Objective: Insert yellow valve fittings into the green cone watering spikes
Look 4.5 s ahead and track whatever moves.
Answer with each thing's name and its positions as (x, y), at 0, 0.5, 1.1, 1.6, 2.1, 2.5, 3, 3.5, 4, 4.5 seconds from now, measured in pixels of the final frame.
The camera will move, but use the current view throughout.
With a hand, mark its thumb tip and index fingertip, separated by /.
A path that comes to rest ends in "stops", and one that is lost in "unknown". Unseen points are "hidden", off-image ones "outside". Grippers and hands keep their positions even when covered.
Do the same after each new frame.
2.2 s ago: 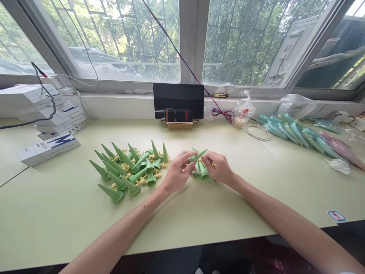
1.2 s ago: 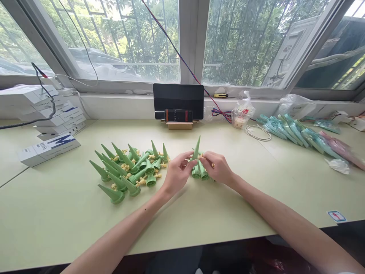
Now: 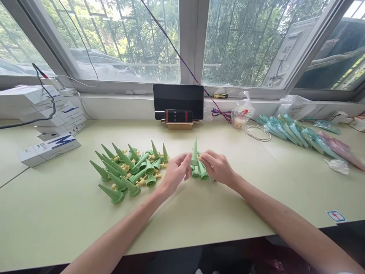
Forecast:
left hand: (194, 155)/(197, 160) (199, 161)/(197, 156) (200, 165)/(199, 156) (199, 164)/(197, 154) (197, 164)/(197, 154) (198, 164)/(197, 155) (198, 163)/(196, 156) (200, 162)/(201, 157) (199, 164)/(198, 155) (196, 163)/(200, 153)
right hand: (202, 159)/(198, 161) (204, 157)/(203, 161) (204, 154)/(210, 167) (204, 155)/(207, 167) (203, 157)/(208, 167) (203, 158)/(210, 166) (203, 159)/(203, 165) (203, 159)/(200, 163) (203, 159)/(205, 167) (201, 157)/(204, 168)

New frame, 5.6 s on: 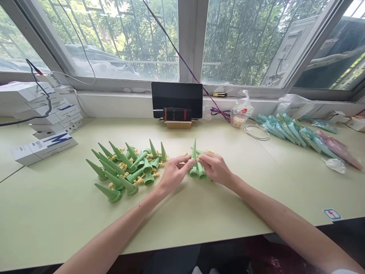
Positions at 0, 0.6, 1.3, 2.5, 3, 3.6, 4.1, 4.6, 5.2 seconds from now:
green cone watering spike: (194, 152) (196, 155) (195, 151) (197, 154) (195, 152) (187, 149) (179, 157) (179, 160) (179, 161)
left hand: (195, 161)/(198, 159) (195, 162)/(199, 153) (197, 162)/(197, 156) (197, 162)/(191, 174) (197, 160)/(193, 171) (192, 156)/(188, 148) (184, 158)/(183, 156) (185, 159)/(185, 162) (181, 156)/(184, 158)
right hand: (200, 160)/(202, 167) (198, 157)/(202, 168) (198, 159)/(209, 168) (195, 165)/(204, 172) (196, 163)/(205, 170) (202, 154)/(202, 161) (213, 146)/(210, 148) (212, 149)/(212, 154) (204, 153)/(202, 152)

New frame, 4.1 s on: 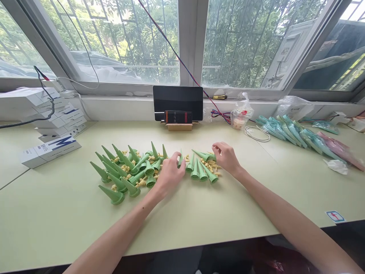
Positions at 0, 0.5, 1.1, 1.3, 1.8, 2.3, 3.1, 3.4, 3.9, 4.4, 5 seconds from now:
green cone watering spike: (180, 159) (180, 162) (180, 163) (181, 163) (181, 164) (180, 163) (180, 164) (180, 163) (190, 167) (189, 170) (185, 164)
left hand: (186, 160)/(184, 158) (186, 161)/(186, 164) (183, 158)/(185, 159) (182, 158)/(185, 157) (186, 160)/(189, 159) (185, 160)/(188, 159) (185, 159)/(188, 159) (186, 160)/(188, 159) (199, 169)/(199, 167) (198, 167)/(198, 173) (193, 162)/(194, 161)
right hand: (214, 148)/(211, 150) (213, 150)/(213, 156) (205, 155)/(203, 154) (202, 159)/(199, 159) (202, 160)/(200, 161) (203, 160)/(202, 161) (203, 159)/(202, 161) (203, 156)/(202, 159) (202, 157)/(200, 160) (200, 161)/(198, 161) (202, 157)/(198, 158)

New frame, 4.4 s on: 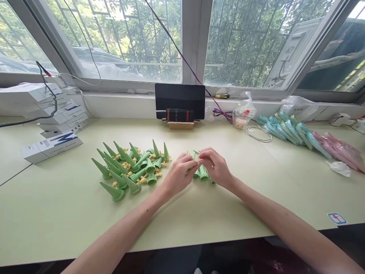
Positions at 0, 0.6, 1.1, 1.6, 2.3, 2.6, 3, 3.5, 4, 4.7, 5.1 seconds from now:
green cone watering spike: (190, 168) (186, 163) (183, 159) (184, 159) (189, 151) (189, 151) (189, 151) (191, 152) (191, 158) (192, 151) (192, 149)
left hand: (199, 165)/(199, 172) (194, 161)/(195, 159) (188, 159)/(187, 156) (188, 162)/(187, 159) (189, 157)/(189, 149) (190, 157)/(189, 149) (191, 157)/(190, 150) (196, 160)/(192, 150) (193, 152)/(195, 155) (197, 161)/(194, 150) (199, 161)/(197, 150)

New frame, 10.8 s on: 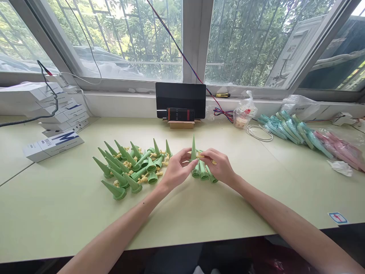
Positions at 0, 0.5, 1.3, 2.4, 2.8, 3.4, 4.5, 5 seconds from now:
left hand: (199, 160)/(197, 150) (198, 155)/(194, 150) (199, 161)/(198, 150) (199, 160)/(199, 151) (200, 160)/(200, 151) (199, 161)/(199, 154) (199, 160)/(200, 161) (200, 161)/(200, 161)
right hand: (202, 157)/(200, 160) (203, 157)/(200, 159) (203, 157)/(206, 164) (203, 159)/(203, 162) (203, 158)/(204, 165) (202, 155)/(210, 167) (200, 161)/(201, 170) (200, 161)/(201, 168)

